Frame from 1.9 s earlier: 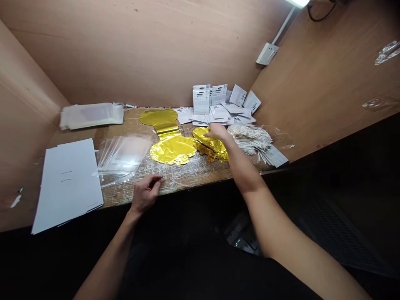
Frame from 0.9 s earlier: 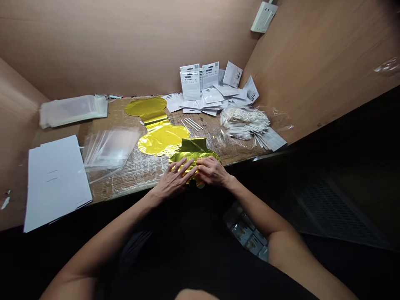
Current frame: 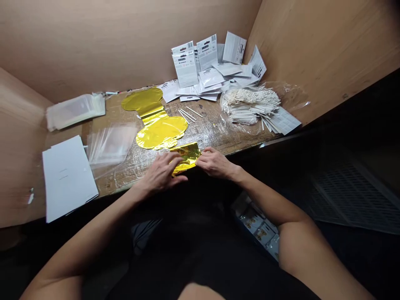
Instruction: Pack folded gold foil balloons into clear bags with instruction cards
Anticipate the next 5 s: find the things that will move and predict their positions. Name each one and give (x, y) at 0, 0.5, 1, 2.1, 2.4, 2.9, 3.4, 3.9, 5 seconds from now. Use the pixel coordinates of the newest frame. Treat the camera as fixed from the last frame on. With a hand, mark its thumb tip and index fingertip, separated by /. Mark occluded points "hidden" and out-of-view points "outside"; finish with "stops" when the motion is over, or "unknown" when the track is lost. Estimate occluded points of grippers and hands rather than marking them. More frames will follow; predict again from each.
gold foil balloon: (186, 157) (180, 153) (174, 161) (154, 182) (146, 185) (132, 198) (128, 190) (124, 187) hidden
white instruction card: (66, 177) (66, 177) (66, 177) (66, 177) (66, 177) (66, 177) (54, 182) (118, 156) (161, 174)
left hand: (183, 169)/(181, 162) (181, 155)/(179, 149) (178, 157)/(175, 154) (161, 177)/(159, 171) (146, 185)/(155, 186) (140, 181)/(142, 184) (46, 193)/(38, 198) (122, 168)/(121, 165) (153, 158)/(148, 158)
right hand: (200, 163)/(198, 166) (185, 147)/(191, 147) (183, 151)/(183, 152) (163, 170)/(167, 166) (159, 173)/(160, 172) (147, 182)/(156, 184) (145, 178)/(154, 180) (131, 174)/(139, 169) (156, 151)/(167, 157)

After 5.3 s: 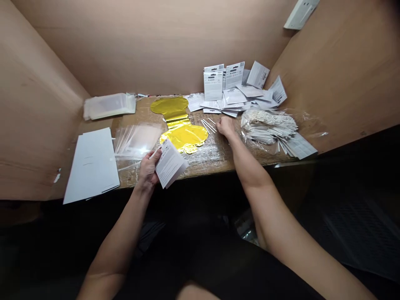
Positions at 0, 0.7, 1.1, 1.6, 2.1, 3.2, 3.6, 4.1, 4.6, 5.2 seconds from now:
white instruction card: (169, 163) (176, 164) (181, 172) (186, 177) (157, 185) (170, 159) (170, 155) (173, 157) (173, 163) (183, 168)
clear plastic bag: (139, 140) (139, 140) (139, 140) (138, 144) (122, 118) (140, 129) (142, 141) (152, 126) (156, 139) (177, 157)
left hand: (163, 149)/(157, 151) (170, 149)/(161, 150) (166, 147)/(161, 145) (130, 138)/(126, 140) (131, 132)/(132, 139) (158, 148)/(160, 154) (156, 141)/(159, 137) (164, 146)/(159, 134) (168, 150)/(160, 143) (180, 156)/(168, 151)
right hand: (218, 122)/(218, 125) (181, 156)/(190, 156) (188, 165)/(184, 168) (193, 169)/(188, 170) (166, 172)/(162, 177) (177, 152)/(177, 148) (174, 147)/(173, 139) (177, 148)/(176, 140) (180, 154)/(182, 145) (191, 169)/(195, 163)

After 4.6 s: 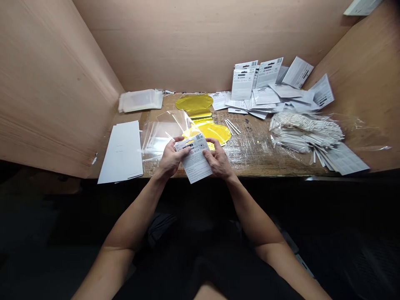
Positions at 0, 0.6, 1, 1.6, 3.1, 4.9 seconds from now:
white instruction card: (195, 158) (203, 165) (212, 166) (220, 169) (219, 159) hidden
clear plastic bag: (182, 133) (200, 153) (213, 165) (222, 169) (220, 159) hidden
left hand: (191, 145)/(182, 138) (202, 153)/(189, 146) (214, 169)/(206, 162) (220, 185)/(221, 175) (214, 172)/(214, 171) (192, 146)/(191, 143)
right hand: (202, 150)/(204, 142) (211, 167)/(215, 162) (218, 176)/(219, 172) (223, 182)/(220, 191) (230, 182)/(230, 178) unknown

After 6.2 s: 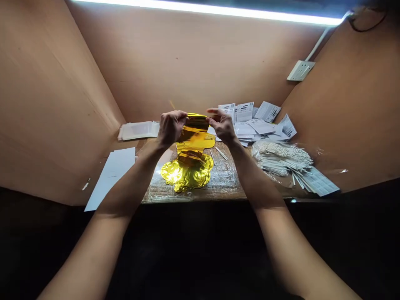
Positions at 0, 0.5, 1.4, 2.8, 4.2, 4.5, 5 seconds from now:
gold foil balloon: (196, 133) (195, 185) (202, 190) (207, 196) (191, 194) (163, 196) (184, 193)
white instruction card: (111, 175) (111, 175) (111, 175) (111, 175) (122, 180) (117, 166) (177, 168)
left hand: (189, 119)/(188, 118) (187, 209)/(190, 209) (191, 201)/(198, 200) (201, 187)/(198, 185) (113, 175)/(96, 182) (116, 171)/(111, 175) (174, 178)/(172, 174)
right hand: (205, 119)/(206, 115) (205, 207)/(201, 207) (209, 204)/(208, 195) (209, 178)/(209, 182) (197, 191)/(200, 194) (172, 192)/(178, 198) (185, 182)/(188, 183)

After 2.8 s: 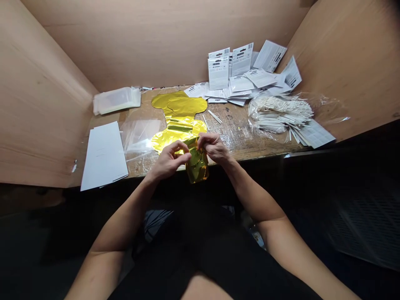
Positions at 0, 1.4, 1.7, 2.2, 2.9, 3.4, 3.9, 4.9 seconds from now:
gold foil balloon: (196, 162) (185, 161) (155, 166) (175, 161) hidden hidden hidden hidden
white instruction card: (103, 154) (109, 160) (95, 145) (164, 139) (195, 172) (178, 148) (180, 152) (194, 166)
left hand: (190, 154)/(187, 152) (95, 155)/(77, 164) (91, 150)/(87, 155) (159, 148)/(158, 145) (192, 161)/(185, 160) (172, 140)/(171, 139) (171, 141)/(169, 140) unknown
right hand: (198, 144)/(199, 148) (187, 159)/(191, 162) (158, 162)/(168, 168) (172, 151)/(176, 152) (190, 151)/(196, 160) (209, 123)/(209, 124) (184, 147)/(196, 148) (198, 161)/(192, 164)

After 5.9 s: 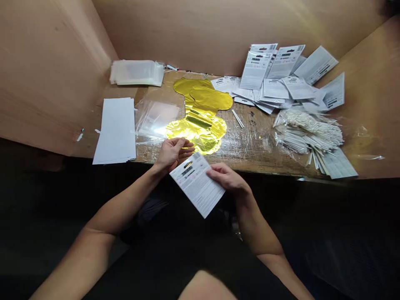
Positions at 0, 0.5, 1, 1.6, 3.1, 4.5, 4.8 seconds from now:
white instruction card: (198, 183) (201, 174) (200, 172) (220, 162) (215, 152) (309, 82) (309, 82)
clear plastic bag: (175, 135) (192, 137) (195, 152) (219, 162) (215, 152) (309, 82) (309, 82)
gold foil balloon: (200, 118) (200, 118) (200, 118) (200, 118) (200, 118) (201, 99) (212, 92)
left hand: (188, 136)/(188, 142) (195, 160)/(192, 149) (194, 151)/(190, 147) (213, 174)/(213, 155) (208, 162)/(207, 165) (201, 85)/(197, 91) (202, 74)/(205, 72)
right hand: (208, 167)/(202, 173) (208, 167)/(209, 177) (209, 169)/(214, 168) (222, 174)/(219, 178) (220, 180)/(221, 174) (210, 97)/(208, 98) (226, 69)/(220, 75)

